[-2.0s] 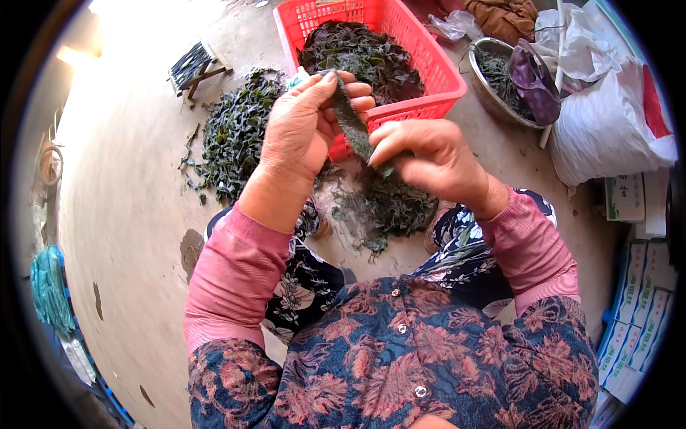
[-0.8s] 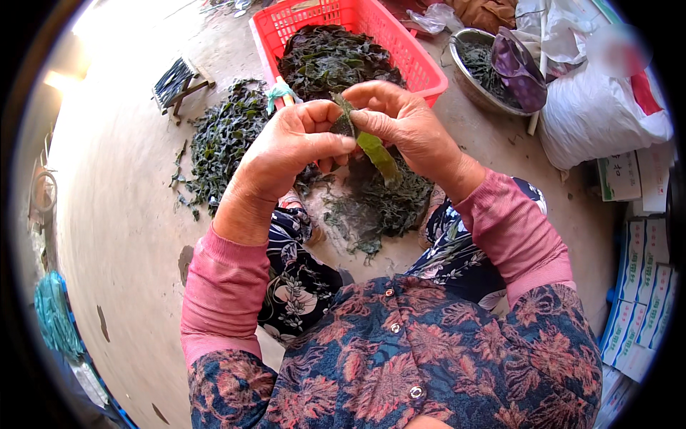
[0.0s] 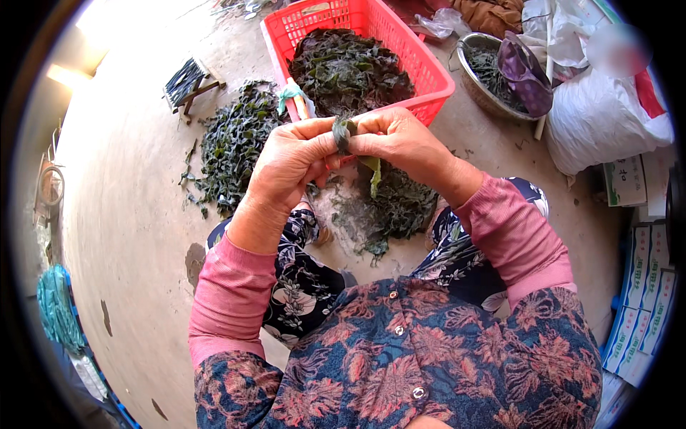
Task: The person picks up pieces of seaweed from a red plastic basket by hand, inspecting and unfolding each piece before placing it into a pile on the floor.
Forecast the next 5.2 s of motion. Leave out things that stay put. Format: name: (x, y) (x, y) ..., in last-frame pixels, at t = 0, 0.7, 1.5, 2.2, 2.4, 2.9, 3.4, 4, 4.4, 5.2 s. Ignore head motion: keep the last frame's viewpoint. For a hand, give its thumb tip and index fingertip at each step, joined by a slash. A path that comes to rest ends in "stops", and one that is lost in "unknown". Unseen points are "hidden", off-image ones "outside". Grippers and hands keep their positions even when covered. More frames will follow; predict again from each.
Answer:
green seaweed strip: (346, 137) (301, 138) (365, 112) (346, 117) (344, 116) (353, 134) (343, 134) (294, 120) hidden hidden
left hand: (339, 129)/(348, 126) (261, 140)/(263, 140) (304, 112)/(315, 141) (291, 99)/(304, 95) (331, 107)/(344, 109) (354, 154)/(362, 135) (337, 126)/(343, 137) (241, 123)/(243, 115) (202, 118)/(194, 102) (322, 223)/(335, 169)
right hand: (344, 142)/(350, 153) (334, 136)/(335, 135) (369, 87)/(364, 86) (390, 103)/(378, 97) (376, 101)/(366, 94) (361, 124)/(362, 131) (352, 139)/(357, 148) (391, 97)/(389, 97) (413, 57)/(412, 57) (376, 82)/(387, 80)

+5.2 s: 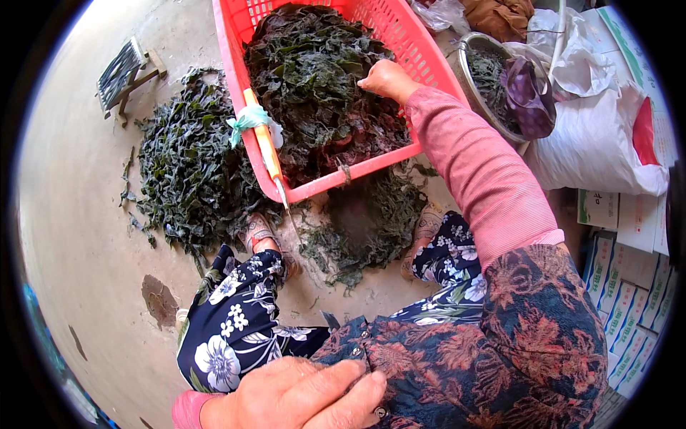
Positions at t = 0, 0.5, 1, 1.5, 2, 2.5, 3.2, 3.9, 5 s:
long dark green seaweed strip: (364, 94) (379, 86) (529, 93) (433, 320) (444, 308) (399, 282) (394, 267) (277, 207) (352, 318)
left hand: (363, 416)/(380, 381) (356, 416)/(376, 378) (412, 347)/(407, 309) (458, 291)/(482, 237) (439, 282)/(443, 279) (387, 312)/(409, 277) (406, 301)/(405, 252) (201, 205)/(205, 213) (350, 241)/(370, 255)
right hand: (356, 85)/(369, 83) (388, 67)/(387, 71) (566, 88)/(546, 93) (427, 349)/(400, 330) (511, 272)/(500, 251) (420, 278)/(410, 274) (397, 274)/(380, 272) (356, 203)/(367, 196) (371, 369)/(364, 386)

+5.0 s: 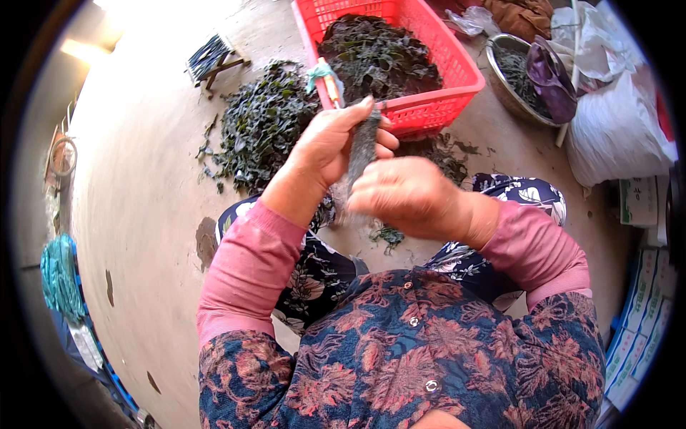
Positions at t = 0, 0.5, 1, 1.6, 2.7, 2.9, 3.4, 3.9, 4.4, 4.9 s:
long dark green seaweed strip: (363, 145) (359, 65) outside (363, 65) (398, 110) (380, 99) (383, 107) (358, 113) (331, 117) (377, 113)
right hand: (374, 204)/(362, 205) (410, 87)/(416, 62) outside (385, 127)/(359, 101) (396, 100)/(403, 118) (396, 103)/(403, 120) (390, 113)/(399, 129) (381, 125)/(398, 129) (365, 111)/(364, 108) (385, 123)/(389, 119)

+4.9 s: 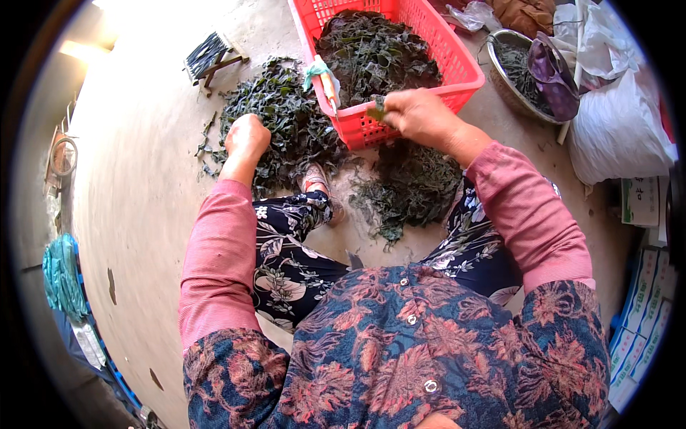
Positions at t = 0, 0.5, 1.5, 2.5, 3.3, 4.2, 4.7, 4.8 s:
long dark green seaweed strip: (377, 109) (375, 118) (369, 79) (395, 97) (400, 73) (396, 74) (389, 79) (389, 77)
left hand: (260, 129)/(257, 130) (373, 77)/(378, 78) (307, 49)/(327, 51) (390, 112)/(387, 98) (366, 101)/(362, 78) (380, 54)/(385, 42) (401, 72)/(401, 57) (403, 74)/(405, 57)
right hand: (385, 120)/(389, 116) (389, 155)/(371, 150) (448, 98)/(429, 84) (417, 107)/(414, 111) (430, 46)/(424, 56) (422, 61)/(412, 60) (413, 75)/(409, 77) (413, 77)/(409, 79)

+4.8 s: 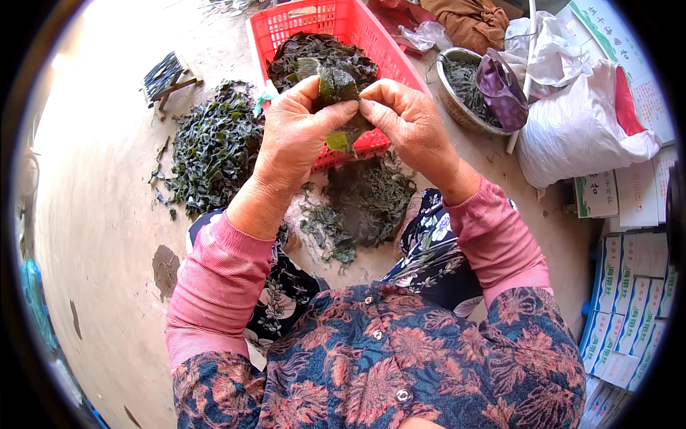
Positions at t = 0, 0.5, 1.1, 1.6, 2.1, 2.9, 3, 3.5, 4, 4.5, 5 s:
long dark green seaweed strip: (340, 105) (357, 89) (288, 98) (250, 90) (307, 105) (377, 108) (384, 84) (336, 99) (362, 135) (358, 140) (353, 135)
left hand: (353, 103)/(356, 85) (362, 100)/(357, 83) (228, 60)/(226, 55) (220, 59)/(216, 57) (310, 70)/(320, 72) (345, 100)/(357, 137) (354, 105)/(389, 153) (263, 61)/(288, 58) (353, 114)/(373, 114) (353, 145)/(359, 115) (343, 133)/(347, 118)
right hand: (363, 104)/(359, 106) (372, 94)/(363, 109) (376, 117)/(379, 132) (380, 151)/(379, 142) (347, 139)/(332, 126) (405, 83)/(391, 83) (417, 79)/(396, 74) (398, 117)/(387, 109) (381, 108)/(370, 97) (370, 124)/(361, 142) (359, 137)/(347, 147)

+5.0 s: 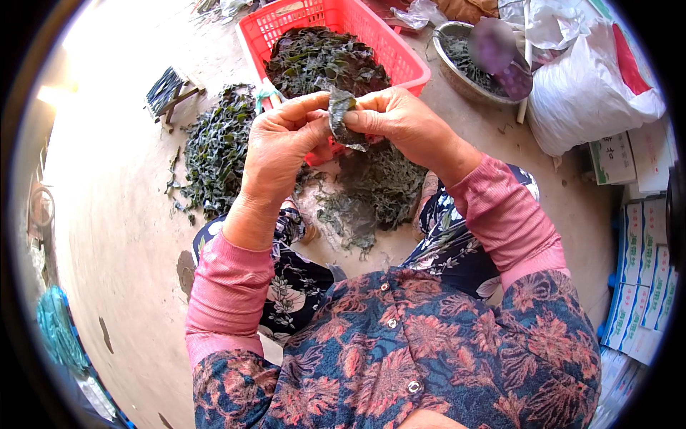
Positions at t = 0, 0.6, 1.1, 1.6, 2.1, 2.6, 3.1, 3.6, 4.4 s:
long dark green seaweed strip: (343, 118) (313, 115) (281, 126) (294, 155) (321, 120) (284, 121) (312, 93) (294, 73) (314, 93)
left hand: (332, 117)/(336, 102) (271, 111)/(290, 107) (235, 142)/(236, 144) (247, 158)/(247, 156) (218, 156)/(213, 162) (256, 72)/(283, 69) (254, 51)/(280, 48) (212, 63)/(222, 57) (297, 59)/(308, 57)
right hand: (347, 118)/(340, 130) (346, 121)/(360, 128) (314, 118)/(322, 110) (321, 158)/(327, 152) (322, 110)/(324, 108) (332, 173)/(309, 171) (340, 126)/(337, 132) (366, 87)/(358, 88) (329, 96)/(333, 91)

